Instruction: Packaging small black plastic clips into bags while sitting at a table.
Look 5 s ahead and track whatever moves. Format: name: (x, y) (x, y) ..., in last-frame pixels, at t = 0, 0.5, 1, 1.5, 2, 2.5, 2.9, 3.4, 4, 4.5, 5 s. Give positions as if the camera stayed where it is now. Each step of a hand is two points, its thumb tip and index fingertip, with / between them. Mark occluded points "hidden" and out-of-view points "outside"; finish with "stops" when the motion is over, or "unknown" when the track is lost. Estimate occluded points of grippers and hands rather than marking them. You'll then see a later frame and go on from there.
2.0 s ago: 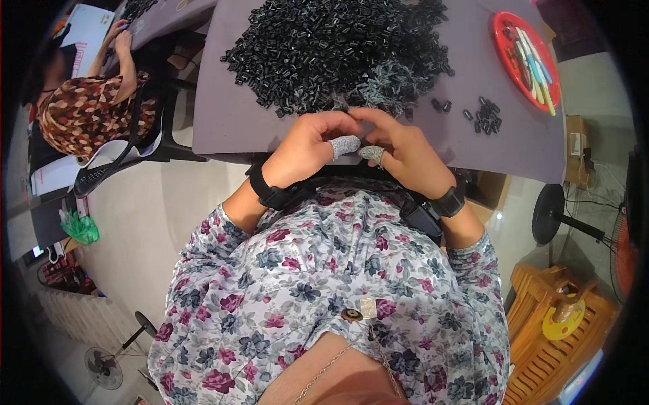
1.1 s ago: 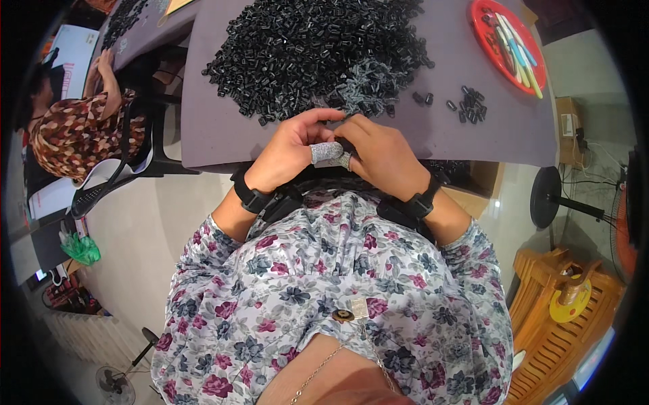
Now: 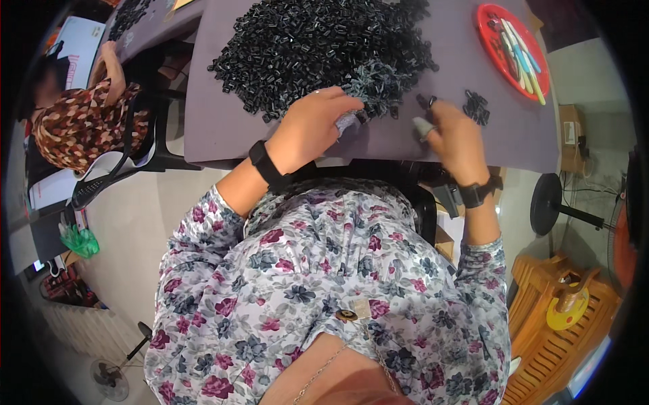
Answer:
small black plastic clip: hidden hidden hidden (327, 119) (320, 112) (336, 117) (340, 123) stops
left hand: (336, 124)/(359, 109) (323, 127)/(346, 116) (298, 129)/(328, 107) (311, 126)/(324, 112) (305, 113)/(315, 106) (326, 119)/(334, 113) (332, 129)/(339, 119) (328, 131)/(339, 126) (330, 134)/(340, 127) (330, 130)/(340, 125) (330, 125)/(338, 120)
right hand: (419, 126)/(431, 117) (394, 126)/(396, 114) (382, 133)/(378, 121) (392, 130)/(386, 113) (385, 135)/(383, 121) (350, 132)/(349, 119) (354, 139)/(355, 123) (353, 142)/(352, 131) (354, 137)/(347, 124) (354, 139)/(346, 122) (387, 94)/(379, 77)

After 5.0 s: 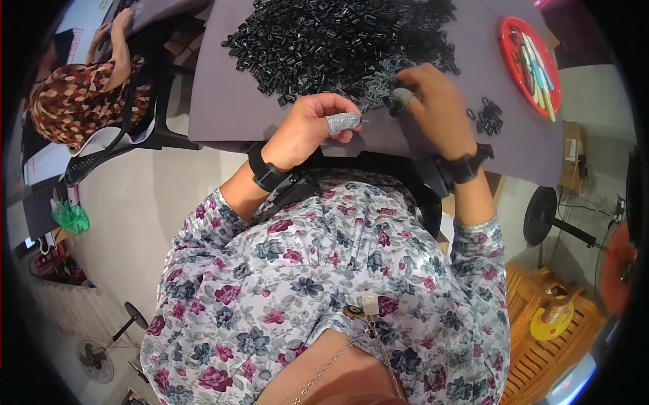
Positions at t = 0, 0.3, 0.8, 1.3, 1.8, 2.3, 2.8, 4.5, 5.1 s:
small black plastic clip: (360, 117) (360, 119) (361, 120) (360, 118) (361, 115) (367, 113) (370, 115) (382, 130) (377, 130)
small black plastic cap: hidden hidden hidden hidden (387, 109) (374, 116) (374, 119) hidden hidden
left hand: (348, 117)/(357, 114) (349, 119)/(358, 116) (351, 120)/(359, 116) (350, 118)/(358, 114) (351, 116)/(358, 112) (356, 113)/(363, 107) (361, 118)/(366, 112) (367, 128)/(382, 113) (368, 125)/(382, 104)
right hand: (409, 93)/(403, 75) (410, 101)/(403, 85) (409, 122)/(400, 106) (405, 104)/(395, 89) (402, 114)/(396, 104) (379, 126)/(374, 113) (381, 129)/(376, 111) (389, 138)/(388, 128) (386, 140)/(369, 122)

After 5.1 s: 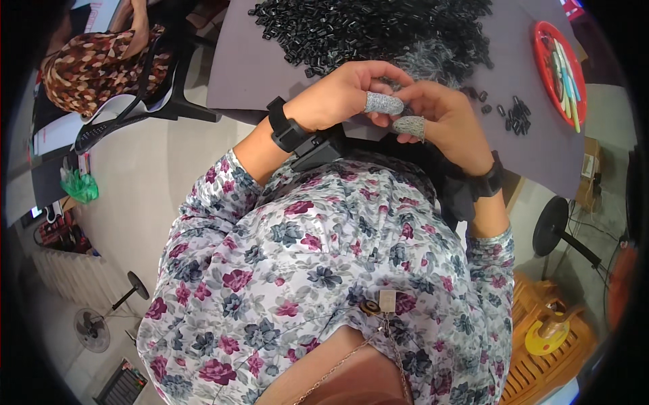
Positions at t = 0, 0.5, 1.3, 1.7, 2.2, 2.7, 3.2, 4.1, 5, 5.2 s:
left hand: (395, 102)/(410, 84) (384, 99)/(405, 75) (387, 78)/(400, 53) (440, 148)/(459, 125) (456, 161)/(473, 136) (346, 87)/(372, 67) (331, 88)/(366, 74) (352, 88)/(363, 84) (360, 98)/(373, 94) (360, 97)/(373, 92)
right hand: (412, 121)/(396, 99) (396, 111)/(397, 95) (408, 94)/(417, 81) (412, 29)/(444, 30) (447, 34)/(442, 30) (433, 112)/(434, 103) (447, 125)/(450, 112) (444, 113)/(441, 99) (448, 116)/(443, 102) (447, 108)/(442, 95)

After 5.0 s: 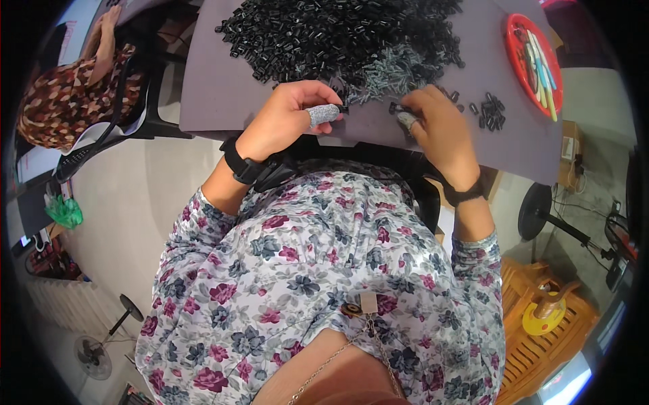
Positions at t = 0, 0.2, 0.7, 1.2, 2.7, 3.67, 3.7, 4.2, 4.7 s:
small black plastic clip: (392, 107) (387, 108) (387, 108) hidden (340, 107) (360, 104) (360, 104) (360, 107) (360, 115)
left hand: (326, 108)/(338, 102) (326, 107)/(338, 101) (314, 89)/(324, 78) (357, 111)/(382, 103) (328, 108)/(345, 102) (339, 112)/(358, 100) (339, 111)/(358, 99) (344, 114)/(358, 104) (335, 119)/(357, 109)
right hand: (416, 117)/(409, 103) (414, 109)/(409, 96) (418, 106)/(415, 94) (423, 113)/(416, 99) (414, 102)/(406, 83) (375, 116)/(361, 89) (375, 116)/(361, 89) (371, 120)/(358, 91) (369, 122)/(356, 91)

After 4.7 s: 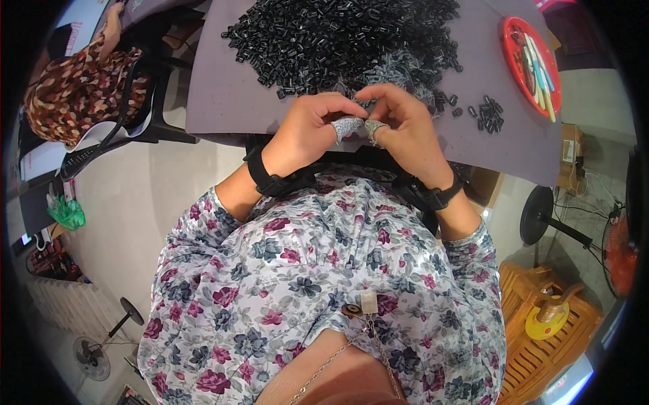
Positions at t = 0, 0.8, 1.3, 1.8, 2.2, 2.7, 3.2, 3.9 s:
small black plastic clip: (365, 120) (331, 105) (339, 104) (349, 105) (353, 106) (355, 105) (353, 105) (359, 107)
left hand: (339, 125)/(361, 115) (319, 110)/(336, 101) (321, 109)/(337, 100) (335, 108)/(347, 98) (340, 109)/(349, 101) (342, 109)/(350, 101) (343, 108)/(350, 100) (348, 110)/(355, 99)
right hand: (374, 128)/(360, 97) (371, 89)/(363, 82) (394, 95)/(383, 80) (384, 114)/(369, 95) (380, 117)/(363, 101) (384, 120)/(362, 102) (385, 113)/(372, 100) (376, 113)/(363, 103)

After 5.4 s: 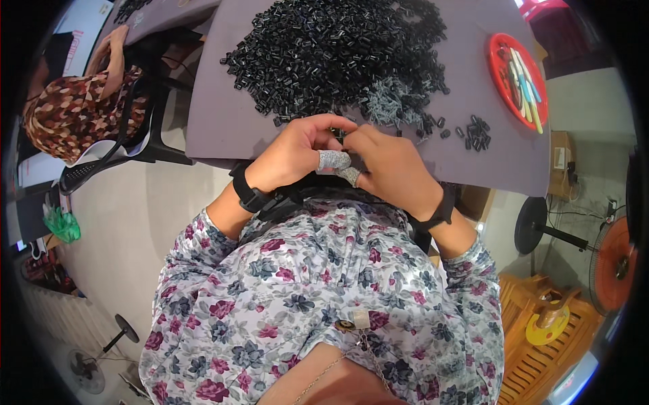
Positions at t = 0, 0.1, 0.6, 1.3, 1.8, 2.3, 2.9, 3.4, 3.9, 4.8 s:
small black plastic clip: hidden hidden hidden hidden (370, 139) hidden hidden (359, 139) (349, 141) (358, 143)
left hand: (341, 162)/(354, 130) (338, 171)/(357, 135) (342, 180)/(369, 149) (318, 142)/(345, 129) (327, 147)/(356, 130) (349, 147)/(356, 139) (348, 145)/(358, 138) (334, 140)/(354, 133) (327, 145)/(346, 140) (347, 148)/(357, 141)
right hand: (353, 172)/(350, 150) (354, 181)/(351, 159) (356, 194)/(361, 176) (406, 141)/(405, 130) (412, 142)/(403, 126) (423, 149)/(416, 134) (429, 142)/(422, 125) (417, 141)/(412, 131) (420, 147)/(417, 135) (377, 151)/(368, 135)

